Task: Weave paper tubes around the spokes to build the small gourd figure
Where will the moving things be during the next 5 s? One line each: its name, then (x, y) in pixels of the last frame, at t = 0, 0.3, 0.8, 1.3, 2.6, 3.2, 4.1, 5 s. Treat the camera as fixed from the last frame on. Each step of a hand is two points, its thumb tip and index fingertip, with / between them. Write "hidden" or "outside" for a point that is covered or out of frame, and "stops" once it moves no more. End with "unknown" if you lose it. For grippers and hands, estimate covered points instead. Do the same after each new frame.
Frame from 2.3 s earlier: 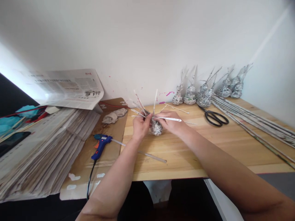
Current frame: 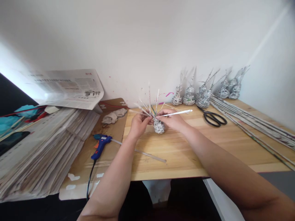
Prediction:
left hand: (153, 117)/(150, 114) (155, 117)/(151, 117) (156, 118)/(152, 121) (156, 117)/(152, 117) (154, 118)/(149, 118) (151, 113)/(150, 114) (150, 114)/(150, 112) (150, 117)/(148, 117)

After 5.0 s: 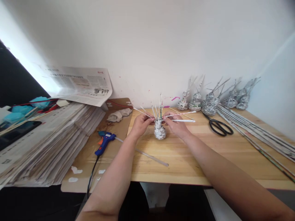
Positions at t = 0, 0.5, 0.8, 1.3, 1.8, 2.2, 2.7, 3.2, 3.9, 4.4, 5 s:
small woven newspaper gourd with paper tube spokes: (159, 130) (159, 132) (159, 133) (160, 132) (161, 130) (162, 128) (162, 126) (162, 127) (163, 125) (163, 125) (162, 128)
left hand: (156, 119)/(153, 119) (157, 120)/(154, 119) (157, 119)/(154, 120) (158, 124)/(157, 119) (153, 115)/(148, 114) (157, 118)/(152, 107) (158, 119)/(151, 104) (158, 119)/(159, 117) (158, 120)/(158, 118) (160, 118)/(158, 119) (160, 121)/(160, 120)
right hand: (162, 116)/(163, 119) (160, 120)/(161, 121) (161, 121)/(160, 123) (161, 119)/(162, 125) (161, 118)/(162, 123) (162, 120)/(161, 124) (163, 120)/(161, 125) (162, 120)/(159, 123) (163, 119)/(161, 118) (164, 117)/(160, 119) (164, 116)/(163, 118)

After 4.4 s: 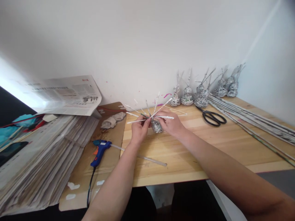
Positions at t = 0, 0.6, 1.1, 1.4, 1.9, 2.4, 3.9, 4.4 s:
small woven newspaper gourd with paper tube spokes: (156, 125) (156, 128) (156, 127) (158, 128) (158, 129) (157, 129) (155, 132) (153, 122)
left hand: (152, 118)/(150, 120) (152, 121)/(153, 120) (153, 121)/(154, 120) (155, 122)/(153, 119) (156, 122)/(156, 122) (153, 121)/(153, 122) (152, 118)/(149, 119) (147, 117)/(145, 118)

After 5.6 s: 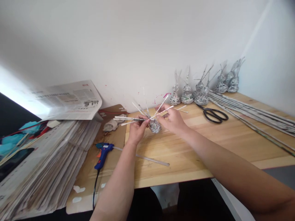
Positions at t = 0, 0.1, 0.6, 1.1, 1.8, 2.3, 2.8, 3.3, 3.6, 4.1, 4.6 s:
left hand: (150, 120)/(147, 120) (151, 120)/(148, 121) (150, 119)/(148, 116) (142, 118)/(134, 111) (151, 120)/(150, 119) (148, 119)/(148, 120) (146, 120)/(147, 120) (153, 123)/(151, 121) (152, 122)/(151, 120) (152, 123)/(151, 122) (154, 124)/(155, 123)
right hand: (156, 117)/(155, 111) (153, 120)/(153, 116) (153, 120)/(151, 121) (152, 120)/(150, 120) (155, 115)/(154, 112) (154, 121)/(155, 116) (158, 117)/(154, 115) (155, 120)/(153, 118) (155, 120)/(154, 120) (156, 121)/(155, 121) (156, 120)/(157, 121)

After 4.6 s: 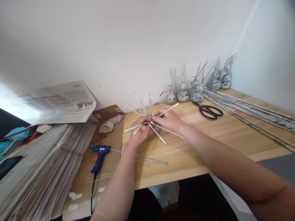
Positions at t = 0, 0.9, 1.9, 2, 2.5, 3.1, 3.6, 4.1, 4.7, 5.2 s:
right hand: (153, 119)/(154, 120) (153, 118)/(153, 117) (151, 120)/(151, 122) (150, 118)/(151, 121) (150, 120)/(148, 121) (155, 118)/(150, 115) (154, 119)/(153, 120) (152, 117)/(154, 118) (153, 117)/(153, 117) (154, 123)/(148, 119)

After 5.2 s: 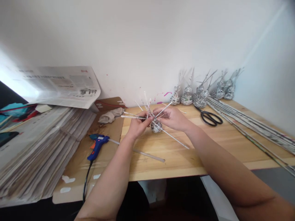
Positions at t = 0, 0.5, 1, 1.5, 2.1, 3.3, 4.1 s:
right hand: (157, 120)/(152, 115) (152, 127)/(152, 115) (152, 118)/(153, 118) (154, 118)/(157, 115) (157, 116)/(157, 113) (157, 115)/(159, 114) (154, 117)/(158, 116)

